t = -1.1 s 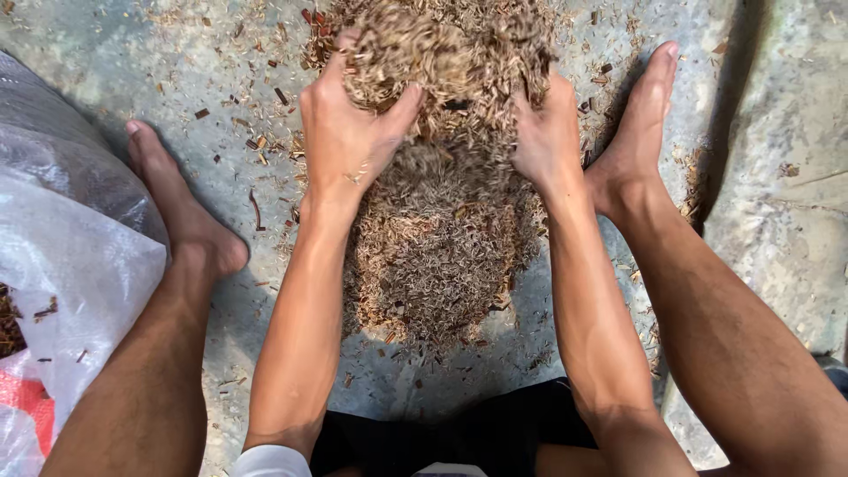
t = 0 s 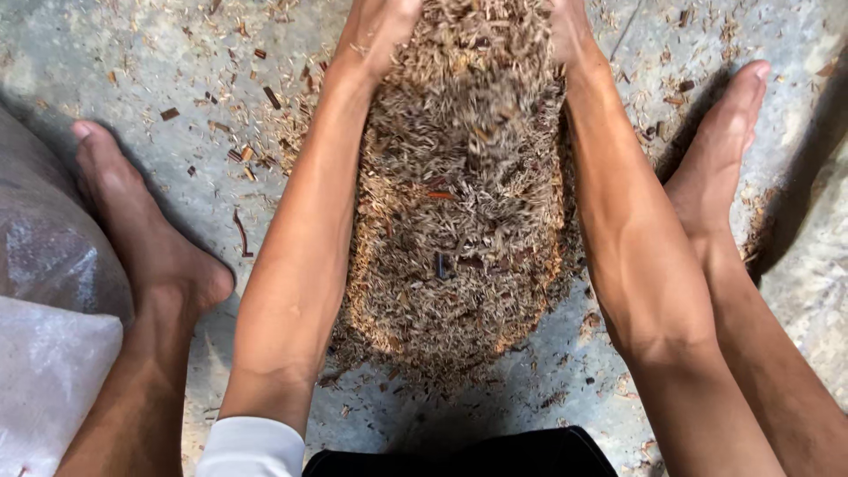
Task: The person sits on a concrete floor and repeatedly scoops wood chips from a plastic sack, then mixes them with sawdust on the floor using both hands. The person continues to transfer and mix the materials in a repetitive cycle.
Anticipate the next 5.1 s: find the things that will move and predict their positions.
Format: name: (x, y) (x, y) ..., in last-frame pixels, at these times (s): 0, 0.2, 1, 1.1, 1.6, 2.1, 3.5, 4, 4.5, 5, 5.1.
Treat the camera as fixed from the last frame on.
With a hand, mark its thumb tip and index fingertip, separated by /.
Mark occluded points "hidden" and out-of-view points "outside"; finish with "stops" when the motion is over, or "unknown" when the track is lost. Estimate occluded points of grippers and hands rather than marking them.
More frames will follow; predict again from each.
pile of sawdust and wood chips: (461, 155) (461, 151) (464, 277) (459, 252) (463, 178) (458, 177) (470, 227) (477, 268) (479, 207) (484, 225) (490, 242)

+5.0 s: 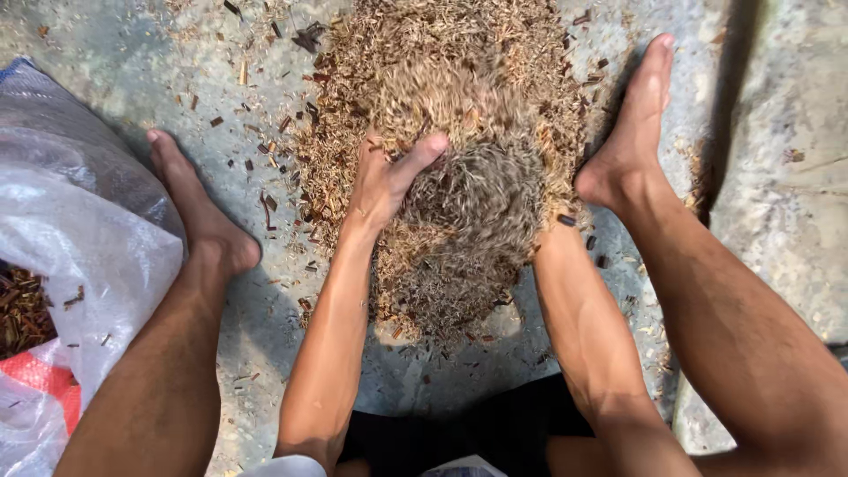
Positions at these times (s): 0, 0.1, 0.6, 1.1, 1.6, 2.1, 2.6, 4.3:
pile of sawdust and wood chips: (450, 159) (453, 162) (445, 173) (439, 171) (448, 170) (434, 147) (441, 179) (440, 189)
left hand: (436, 144)/(369, 117) (434, 136)/(393, 103) (396, 115)/(406, 91) (393, 127)/(337, 111) (403, 143)/(358, 124) (450, 112)/(438, 95) (362, 48)/(316, 29) (343, 78)/(326, 53)
right hand: (679, 43)/(598, 42) (682, 40)/(606, 35) (459, 180)/(447, 113) (505, 113)/(529, 87) (506, 124)/(499, 136) (511, 145)/(490, 89) (518, 22)/(528, 33) (497, 56)/(512, 65)

